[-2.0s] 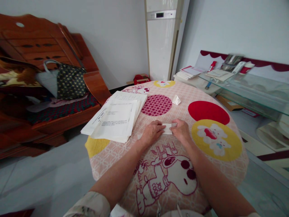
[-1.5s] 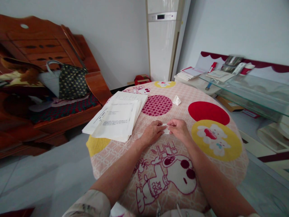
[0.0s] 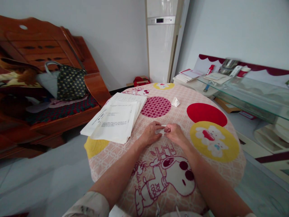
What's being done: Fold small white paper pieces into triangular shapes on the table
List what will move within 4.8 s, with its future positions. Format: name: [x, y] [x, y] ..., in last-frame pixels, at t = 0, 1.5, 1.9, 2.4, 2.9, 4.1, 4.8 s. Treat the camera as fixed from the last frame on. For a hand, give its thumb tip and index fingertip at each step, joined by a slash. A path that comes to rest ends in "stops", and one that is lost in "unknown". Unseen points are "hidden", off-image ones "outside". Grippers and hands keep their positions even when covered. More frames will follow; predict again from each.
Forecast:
small white paper sheet: [163, 129] [162, 134] [162, 136] [159, 132] [164, 127] [164, 127] [165, 130]
left hand: [160, 134]/[166, 128] [164, 126]/[161, 129] [164, 125]/[161, 130] [157, 121]/[155, 127] [162, 125]/[160, 128] [155, 127]/[159, 125] [161, 130]/[166, 122]
right hand: [166, 135]/[164, 133] [167, 128]/[167, 131] [167, 128]/[167, 132] [170, 126]/[170, 130] [168, 125]/[169, 130] [168, 124]/[168, 130] [167, 128]/[169, 133]

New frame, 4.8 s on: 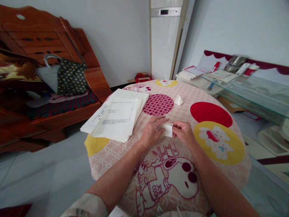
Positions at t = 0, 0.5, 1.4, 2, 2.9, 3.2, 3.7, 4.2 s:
left hand: [163, 129]/[168, 121] [161, 132]/[166, 135] [157, 135]/[166, 137] [156, 138]/[170, 137] [162, 130]/[161, 131] stops
right hand: [169, 127]/[172, 132] [175, 125]/[178, 125] [182, 130]/[186, 132] [173, 131]/[167, 133] [177, 139]/[170, 143] [177, 139]/[171, 143] [172, 136]/[173, 140] [169, 136]/[172, 139]

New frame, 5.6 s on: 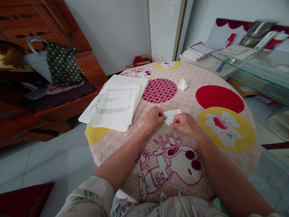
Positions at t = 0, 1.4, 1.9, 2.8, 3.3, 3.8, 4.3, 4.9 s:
left hand: [164, 117]/[162, 118] [165, 117]/[163, 118] [165, 117]/[163, 118] [165, 118]/[163, 118] [165, 117]/[163, 118] [163, 120]/[164, 113] [154, 115]/[161, 113] [166, 128]/[171, 126]
right hand: [172, 125]/[175, 127] [171, 121]/[173, 124] [170, 120]/[173, 122] [173, 126]/[175, 126] [172, 122]/[168, 119] [171, 124]/[168, 119] [172, 124]/[168, 118] [180, 120]/[174, 114]

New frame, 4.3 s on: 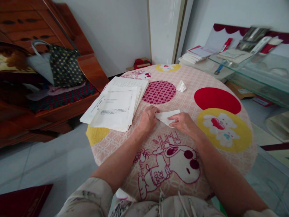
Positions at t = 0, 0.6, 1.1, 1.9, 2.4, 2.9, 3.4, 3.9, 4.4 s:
left hand: [154, 116]/[161, 114] [166, 128]/[171, 127] [165, 128]/[171, 126] [164, 127]/[171, 125] [164, 128]/[171, 125] [164, 131]/[172, 128] [164, 130]/[172, 130] [164, 129]/[172, 131] [164, 130]/[174, 128]
right hand: [171, 124]/[168, 119] [179, 121]/[173, 115] [178, 127]/[167, 124] [178, 125]/[171, 125] [178, 121]/[169, 118] [178, 123]/[176, 126] [175, 117]/[173, 120] [171, 116]/[171, 120] [171, 116]/[172, 119]

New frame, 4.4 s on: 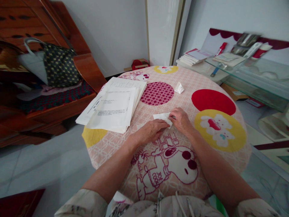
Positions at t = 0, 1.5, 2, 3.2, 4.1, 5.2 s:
left hand: [162, 131]/[172, 129] [157, 125]/[161, 127] [161, 120]/[161, 122] stops
right hand: [169, 117]/[170, 120] [170, 126]/[169, 127] [172, 127]/[170, 128] [173, 127]/[171, 129] [173, 127]/[165, 129] [173, 127]/[165, 128]

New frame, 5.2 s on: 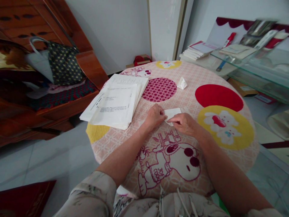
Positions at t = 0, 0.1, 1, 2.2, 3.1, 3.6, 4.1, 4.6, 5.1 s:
left hand: [164, 116]/[163, 117] [164, 116]/[163, 117] [156, 117]/[161, 114] [163, 125]/[171, 125] [166, 128]/[175, 124] [166, 130]/[174, 129] [165, 127]/[172, 128] [165, 126]/[171, 124] [166, 127]/[173, 122]
right hand: [175, 123]/[168, 125] [175, 124]/[167, 126] [175, 124]/[167, 127] [179, 124]/[171, 122] [183, 119]/[176, 120] [178, 118]/[174, 118] [173, 114]/[171, 117] stops

